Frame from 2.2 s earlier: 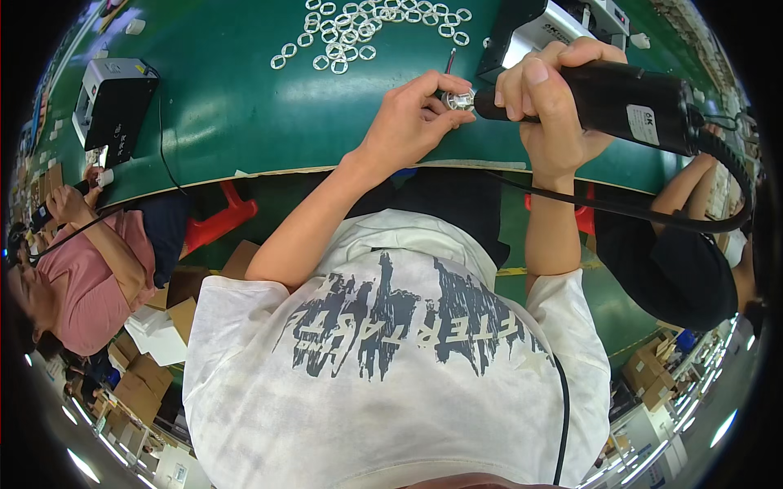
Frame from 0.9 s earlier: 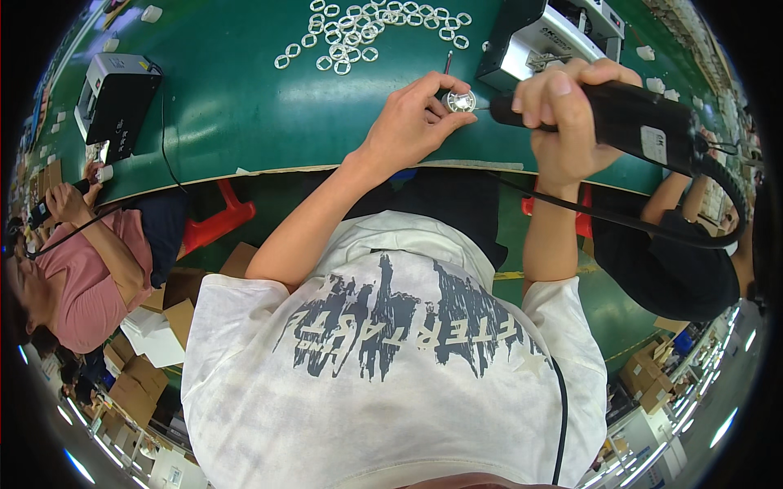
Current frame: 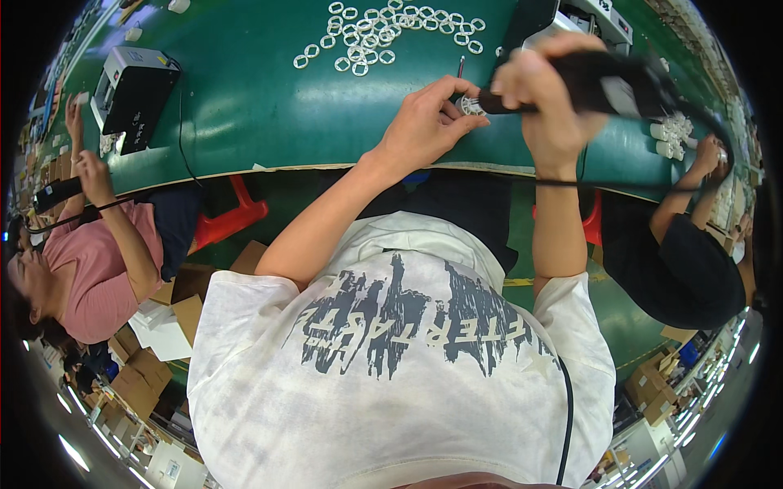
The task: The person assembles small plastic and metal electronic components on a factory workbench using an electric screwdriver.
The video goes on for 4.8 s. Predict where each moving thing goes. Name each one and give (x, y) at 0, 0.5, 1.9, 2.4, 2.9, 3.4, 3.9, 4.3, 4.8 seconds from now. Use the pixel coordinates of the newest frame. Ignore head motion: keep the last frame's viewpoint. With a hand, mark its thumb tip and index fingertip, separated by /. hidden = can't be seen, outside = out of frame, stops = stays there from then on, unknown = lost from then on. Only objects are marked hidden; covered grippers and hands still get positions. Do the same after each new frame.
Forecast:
black electric screwdriver: (590, 86) (607, 91) (607, 91) (607, 91) (607, 91) (607, 91) (607, 91) (621, 104) (673, 135)
white cylindrical wired component: (472, 105) (369, 24) hidden hidden hidden hidden hidden hidden hidden
white cylindrical wired component: hidden outside (438, 102) (445, 107) (440, 104) (441, 105) (443, 107) (446, 105) (456, 105)
small white plastic ring: hidden hidden (466, 110) (466, 113) (455, 99) (443, 104) (445, 106) (448, 104) (455, 104)
left hand: (482, 125)/(470, 99) (386, 31)/(360, 6) (440, 119)/(433, 89) (444, 105)/(440, 84) (448, 120)/(440, 74) (447, 118)/(436, 85) (445, 116)/(443, 97) (448, 117)/(441, 105) (458, 115)/(449, 101)
right hand: (521, 57)/(543, 32) (480, 134)/(492, 127) (462, 119)/(472, 95) (462, 123)/(476, 105) (453, 112)/(458, 86) (454, 113)/(454, 95) (458, 122)/(456, 95) (594, 115)/(642, 133) (655, 73)/(662, 75)

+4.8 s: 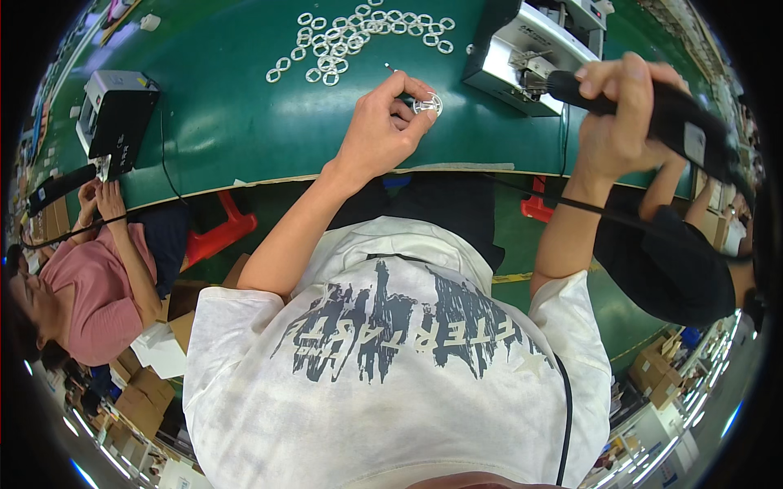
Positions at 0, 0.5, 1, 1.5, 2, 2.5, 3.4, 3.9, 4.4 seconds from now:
black electric screwdriver: (648, 115) (567, 85) (520, 62) (648, 117) (540, 88) (516, 79) (501, 68) (639, 99) (519, 73)
left hand: (433, 116)/(423, 103) (443, 116)/(435, 100) (446, 113)/(435, 100) (441, 116)/(433, 102) (453, 122)/(437, 100) (453, 123)/(438, 99) (453, 125)/(439, 99) (441, 109)/(432, 104) (455, 124)/(438, 101)
right hand: (626, 54)/(636, 56) (518, 50)/(534, 30) (469, 53)/(489, 44) (635, 66)/(639, 69) (510, 58)/(520, 43) (498, 62)/(510, 50) (453, 65)/(481, 55) (613, 57)/(616, 58) (515, 59)/(522, 52)

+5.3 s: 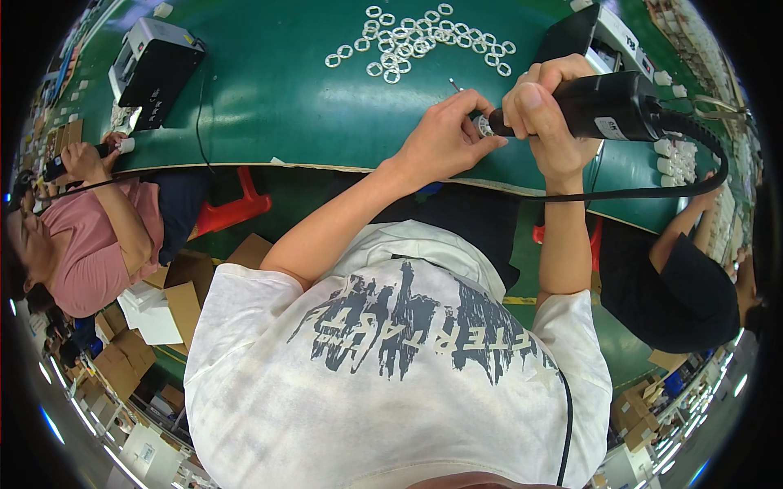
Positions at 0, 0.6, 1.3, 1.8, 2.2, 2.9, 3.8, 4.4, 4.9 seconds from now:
black electric screwdriver: (585, 108) (629, 146) (620, 132) stops
white cylindrical wired component: (485, 125) (491, 128) outside outside outside outside stops
left hand: (500, 145)/(486, 118) (508, 146)/(496, 119) outside outside outside outside outside outside (455, 52)/(454, 14)
right hand: (509, 96)/(535, 80) (590, 119)/(619, 104) (474, 110)/(476, 108) stops

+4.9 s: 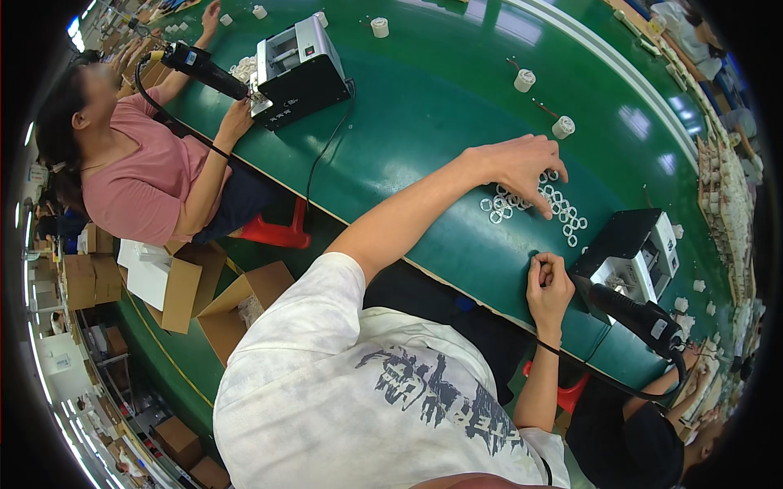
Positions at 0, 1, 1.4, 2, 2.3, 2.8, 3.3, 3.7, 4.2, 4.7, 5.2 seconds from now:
open cardboard box with bag of rings: (243, 311) (243, 311) (243, 311) (243, 311) (243, 311) (243, 311) (243, 311) (259, 339) (292, 333) (314, 303) (314, 303)
left hand: (547, 213)/(559, 179) (546, 220)/(541, 200) (540, 200)/(546, 191) (544, 197)/(546, 191) (545, 199)/(545, 195) (550, 173)/(551, 161) (326, 309)/(326, 310) (292, 328)/(280, 331) (354, 345)/(352, 344) (360, 296)/(351, 284) (362, 319)/(360, 303)
right hand: (535, 262)/(539, 261) (534, 269)/(539, 266) (532, 263)/(536, 261) (530, 263)/(534, 261) (532, 264)/(537, 262) (537, 261)/(541, 259) (556, 259)/(560, 257) (565, 252)/(569, 252) (569, 254)/(573, 253) (575, 272)/(580, 268) (580, 278)/(583, 273)

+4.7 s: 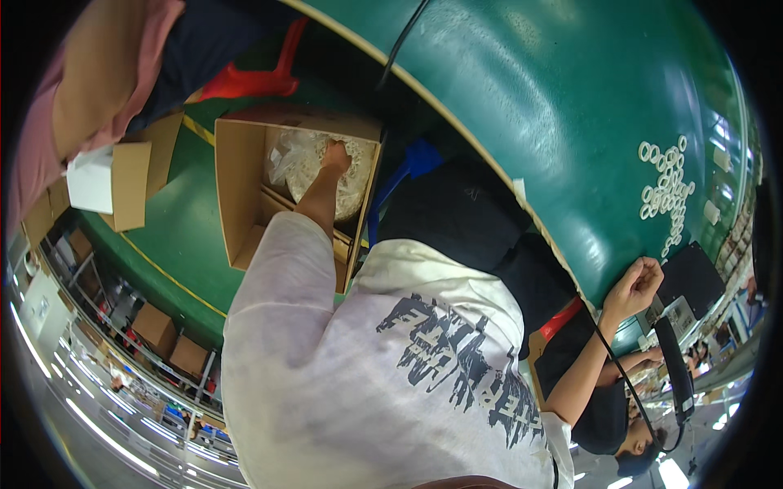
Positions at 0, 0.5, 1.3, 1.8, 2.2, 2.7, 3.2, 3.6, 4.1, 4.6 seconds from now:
handful of white plastic rings: hidden (337, 166) (312, 157) (287, 198) (617, 242) (660, 218) (664, 223) (670, 212) stops
left hand: (349, 156)/(339, 140) (348, 182)/(346, 162) (323, 153)/(319, 145) (288, 186)/(280, 173) (584, 234)/(602, 212) (638, 213)/(662, 216) (640, 219)/(674, 216) (632, 199)/(670, 186) unknown
right hand: (640, 259)/(644, 257) (642, 269)/(645, 264) (641, 247)/(643, 243) (633, 243)/(638, 239) (622, 241)/(629, 242) (623, 240)/(631, 242) (624, 237)/(643, 235) (629, 226)/(648, 224) (612, 229)/(629, 231) (616, 227)/(631, 229)

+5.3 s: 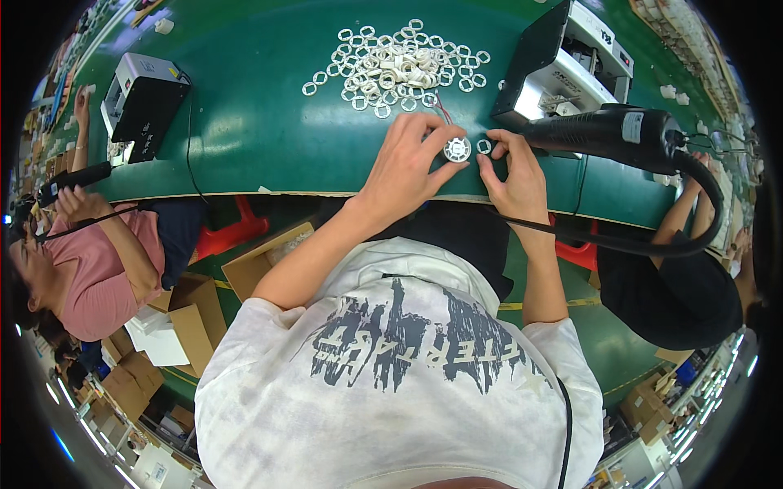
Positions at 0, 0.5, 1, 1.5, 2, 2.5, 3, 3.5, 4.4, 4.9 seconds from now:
black electric screwdriver: (607, 133) (607, 133) (607, 133) (607, 133) (607, 133) (607, 133) (617, 145) (662, 184) (597, 127) (584, 111)
white cylindrical wired component: (456, 149) (469, 148) (457, 140) (456, 143) (457, 141) (459, 141) (464, 144) (467, 145) (483, 138) (481, 139)
small white plastic ring: (483, 145) (488, 148) (475, 136) (462, 136) (460, 141) (460, 140) (461, 140) (458, 139) (482, 136) (481, 136)
left hand: (456, 167)/(457, 133) (468, 146)/(464, 125) (465, 163)/(455, 108) (461, 155)/(455, 107) (464, 157)/(457, 135) (464, 148)/(455, 136) (463, 150)/(456, 139) (461, 147)/(454, 137) (485, 148)/(476, 133) (484, 146)/(479, 130)
right hand: (481, 160)/(489, 138) (482, 155)/(494, 141) (473, 147)/(478, 125) (461, 148)/(465, 129) (478, 154)/(475, 135) (483, 147)/(485, 130) (579, 116)/(598, 83) (637, 135)/(656, 134) (543, 99)/(567, 87) (529, 96)/(551, 86)

